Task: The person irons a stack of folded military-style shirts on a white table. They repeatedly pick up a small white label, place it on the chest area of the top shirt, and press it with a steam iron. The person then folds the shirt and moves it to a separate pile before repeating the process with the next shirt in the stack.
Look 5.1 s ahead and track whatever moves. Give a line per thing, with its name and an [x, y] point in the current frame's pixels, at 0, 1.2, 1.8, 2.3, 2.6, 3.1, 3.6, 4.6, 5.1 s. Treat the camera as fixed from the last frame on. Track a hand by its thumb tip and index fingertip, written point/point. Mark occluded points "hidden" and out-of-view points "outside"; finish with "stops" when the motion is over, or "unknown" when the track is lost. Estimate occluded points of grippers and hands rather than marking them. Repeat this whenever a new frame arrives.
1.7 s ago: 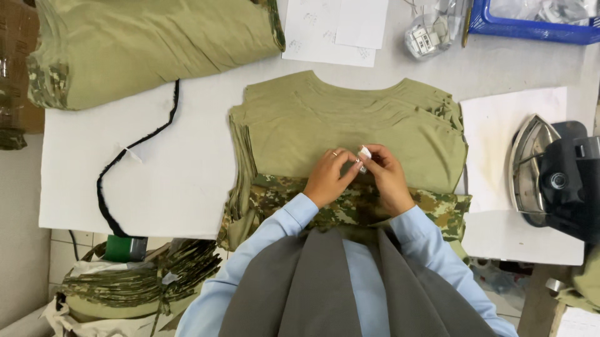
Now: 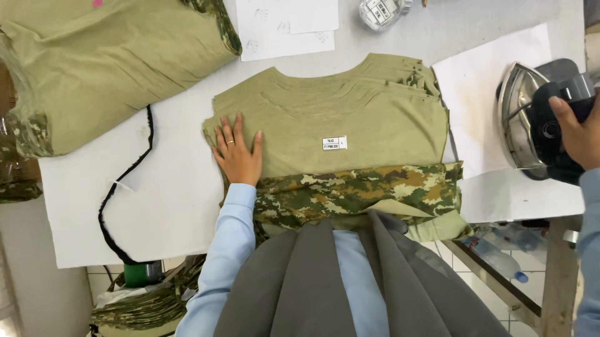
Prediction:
small white label: hidden hidden hidden hidden hidden hidden hidden [386, 11] [328, 150]
olive and camouflage shirt panel: hidden hidden [339, 204] [329, 200] [334, 164] stops
left hand: [260, 133]/[239, 115] [247, 144]/[232, 129] [337, 208]/[329, 192] [272, 196]/[268, 186] [265, 126]/[255, 122] [258, 122]/[250, 120] [287, 138]/[278, 114] [289, 139]/[277, 114] [322, 158]/[322, 138]
right hand: [552, 98]/[578, 92] [532, 91]/[560, 94] [352, 181]/[357, 190] [391, 199]/[396, 191] [391, 107]/[404, 102] [389, 96]/[395, 88] [399, 54]/[403, 49] [369, 18]/outside [332, 151]/[336, 139]

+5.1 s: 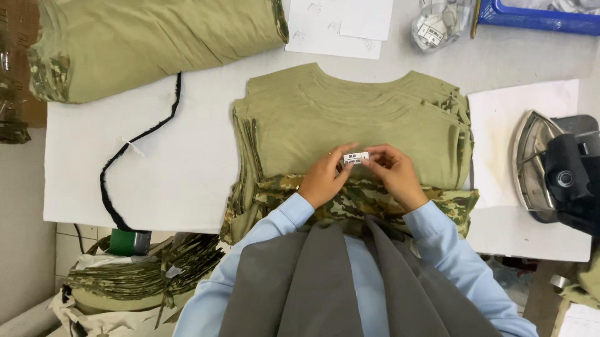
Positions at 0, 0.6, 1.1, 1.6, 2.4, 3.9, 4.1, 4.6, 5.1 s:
steam iron: [562, 172] [562, 172] [562, 172] [558, 169] [348, 144] [568, 176] stops
olive and camouflage shirt panel: hidden hidden hidden hidden hidden [353, 202] [355, 197] [364, 171] [361, 171]
left hand: [351, 165]/[355, 146] [353, 154]/[323, 118] [352, 154]/[322, 117] [300, 132]/[274, 112] [259, 126]/[254, 109] [342, 202]/[341, 196] [322, 203]/[327, 193] [300, 124]/[291, 121] [298, 121]/[286, 107]
right hand: [362, 160]/[367, 150] [372, 155]/[392, 148] [373, 155]/[392, 150] [579, 134]/[574, 141] [319, 161]/[332, 135] [353, 211]/[361, 200] [386, 207]/[385, 195] [432, 132]/[445, 128] [429, 122]/[442, 119]

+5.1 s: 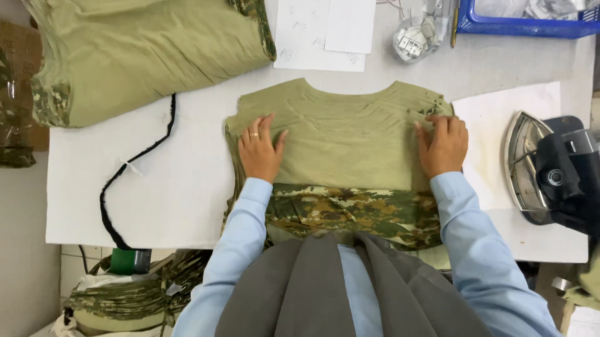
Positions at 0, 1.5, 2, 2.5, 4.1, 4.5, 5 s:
olive and camouflage shirt panel: hidden hidden hidden hidden [343, 212] [341, 205] [336, 201]
left hand: [286, 132]/[274, 119] [338, 164]/[313, 133] [343, 164]/[316, 128] [303, 141]/[286, 117] [330, 217]/[331, 209] [331, 210]/[324, 199] [318, 194]/[316, 191]
right hand: [415, 126]/[427, 123] [364, 163]/[385, 156] [364, 162]/[384, 156] [535, 140]/[573, 125] unknown

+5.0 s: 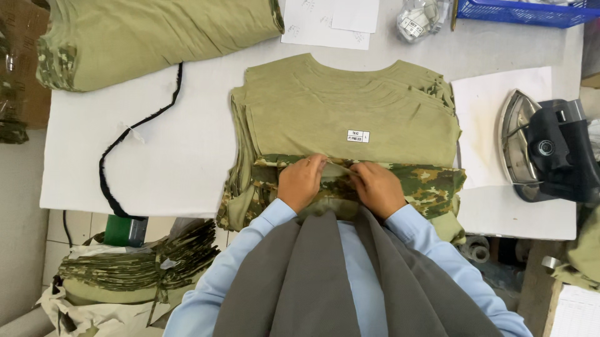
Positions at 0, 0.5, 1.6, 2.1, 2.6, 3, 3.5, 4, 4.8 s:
small white label: hidden hidden hidden hidden [423, 30] [382, 126] [358, 138] [353, 134] [353, 133]
olive and camouflage shirt panel: [341, 174] [360, 159] [354, 151] stops
left hand: [324, 166]/[322, 164] [295, 113]/[281, 111] [334, 154]/[335, 127] [329, 136]/[329, 108] [330, 135]/[324, 104] [314, 114]/[313, 96] [328, 121]/[331, 104] [342, 136]/[315, 99] [293, 111]/[280, 88]
right hand: [356, 181]/[354, 171] [440, 121]/[444, 121] [370, 159]/[382, 129] [389, 111]/[399, 84] [414, 34]/[420, 25] [381, 122]/[386, 117] [363, 139]/[376, 132] [364, 137]/[385, 129] [552, 121]/[570, 104]

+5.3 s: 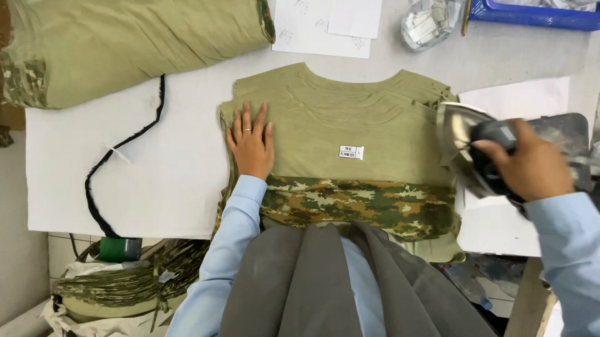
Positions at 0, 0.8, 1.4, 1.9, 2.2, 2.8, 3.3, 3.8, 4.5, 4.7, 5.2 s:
steam iron: [492, 154] [547, 159] [558, 162] stops
small white label: hidden hidden hidden hidden hidden hidden hidden hidden hidden [433, 23] [370, 128]
olive and camouflage shirt panel: hidden hidden [340, 195] [349, 200] [370, 203] [374, 210] [358, 174] [352, 168] stops
left hand: [269, 125]/[265, 105] [253, 124]/[255, 110] [332, 196]/[333, 184] [292, 193]/[294, 189] [343, 195]/[343, 180] [359, 215]/[358, 197] [287, 135]/[282, 137] [291, 122]/[281, 114] [311, 130]/[298, 101] [311, 130]/[298, 101] [320, 138]/[309, 112]
right hand: [479, 143]/[504, 130] [542, 123]/[568, 134] [344, 214]/[348, 207] [398, 206]/[400, 192] [413, 200]/[418, 191] [415, 218]/[415, 206] [429, 141]/[446, 140] [429, 123]/[442, 120] [415, 30]/[427, 19] [431, 24]/[435, 21] [383, 128]/[385, 118]

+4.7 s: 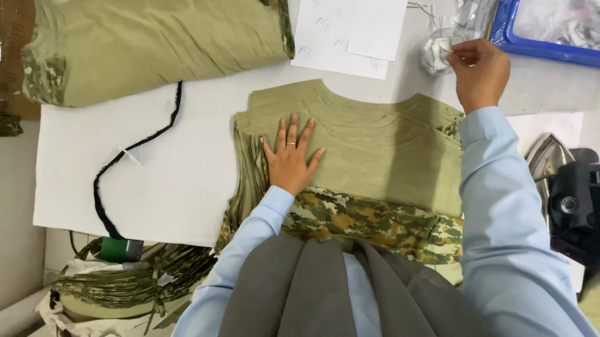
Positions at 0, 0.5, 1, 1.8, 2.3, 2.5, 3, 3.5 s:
small white label: [450, 52] [382, 151] [437, 80] [419, 156] [369, 175] stops
left hand: [323, 149]/[312, 119] [331, 158]/[323, 132] [336, 168]/[332, 142] [326, 162]/[315, 135] [352, 179]/[335, 146] [357, 176]/[335, 139] [356, 175]/[334, 139] [297, 143]/[282, 118]
right hand: [448, 54]/[452, 51] [396, 153]/[397, 143] [450, 87]/[453, 78] [429, 158]/[430, 152] [379, 181]/[399, 179] [377, 179]/[398, 180] [375, 180]/[397, 179] [578, 178]/outside

